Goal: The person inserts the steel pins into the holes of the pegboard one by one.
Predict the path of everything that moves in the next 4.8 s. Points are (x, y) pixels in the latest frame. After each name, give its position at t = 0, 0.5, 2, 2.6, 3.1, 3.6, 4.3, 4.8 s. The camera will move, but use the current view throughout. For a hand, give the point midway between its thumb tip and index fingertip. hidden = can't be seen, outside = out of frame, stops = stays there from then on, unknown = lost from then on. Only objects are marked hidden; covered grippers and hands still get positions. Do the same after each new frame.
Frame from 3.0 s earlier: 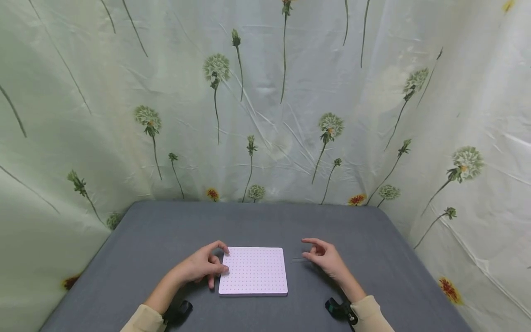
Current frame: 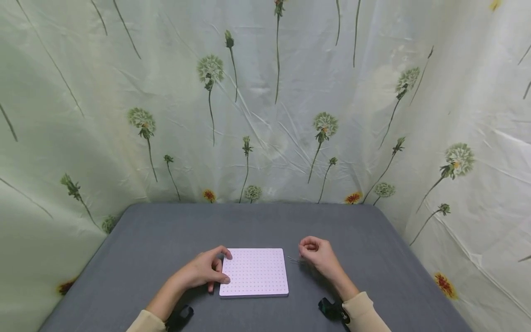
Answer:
thin steel pin: (300, 252) (283, 246) (270, 251) stops
right hand: (298, 250) (280, 240) (268, 248) (267, 250) (267, 250) (270, 247) (294, 236) (301, 248)

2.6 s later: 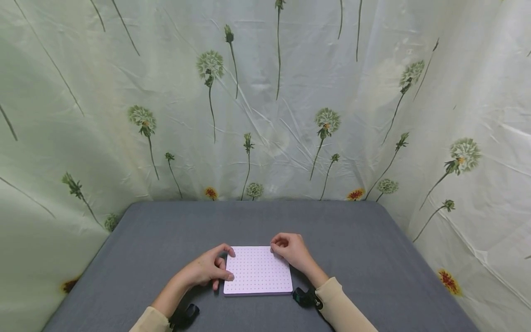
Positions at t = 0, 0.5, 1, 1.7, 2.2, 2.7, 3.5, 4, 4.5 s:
thin steel pin: hidden hidden hidden hidden hidden (295, 254) (296, 257) (297, 254) (306, 254)
right hand: (269, 248) (269, 248) (272, 245) (296, 233) (304, 245) (299, 255) (300, 260) (301, 257) (306, 253)

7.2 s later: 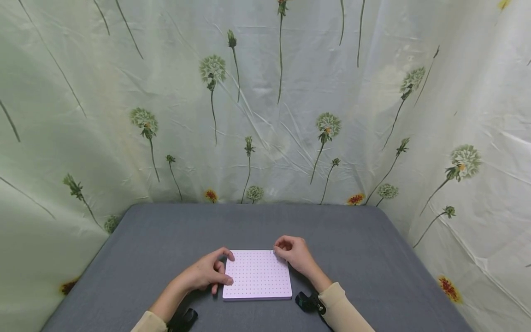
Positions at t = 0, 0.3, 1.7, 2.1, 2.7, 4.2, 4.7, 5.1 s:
right hand: (272, 251) (272, 253) (305, 248) (307, 253) (305, 261) (305, 263) (309, 258) (294, 254)

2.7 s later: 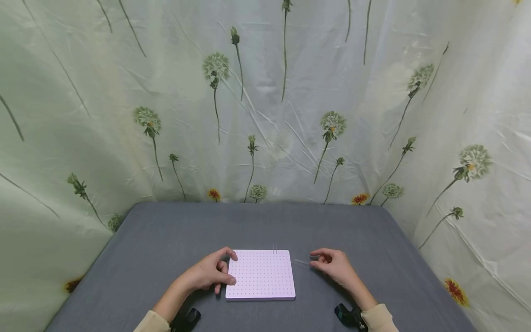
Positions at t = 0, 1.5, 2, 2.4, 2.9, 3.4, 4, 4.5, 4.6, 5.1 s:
thin steel pin: (304, 264) (304, 263) (314, 260) (299, 255) (281, 253) (274, 254) stops
right hand: (309, 261) (309, 263) (313, 258) (297, 254) (280, 253) (273, 254) stops

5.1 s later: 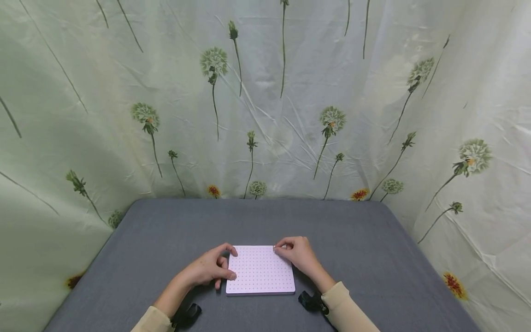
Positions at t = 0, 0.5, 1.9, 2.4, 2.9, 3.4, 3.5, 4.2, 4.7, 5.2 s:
thin steel pin: hidden hidden (302, 257) (304, 255) (313, 256) (302, 251) (297, 251) (281, 249) stops
right hand: (274, 251) (293, 246) (307, 260) (308, 256) (312, 254) (301, 249) (297, 248) (280, 248) stops

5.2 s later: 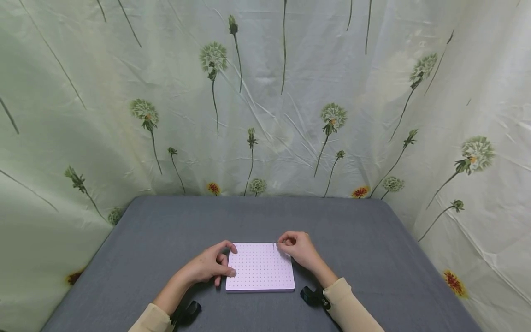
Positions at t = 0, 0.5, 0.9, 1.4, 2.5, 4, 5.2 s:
right hand: (276, 247) (275, 247) (275, 247) (275, 249) (304, 251) (306, 258) (302, 260)

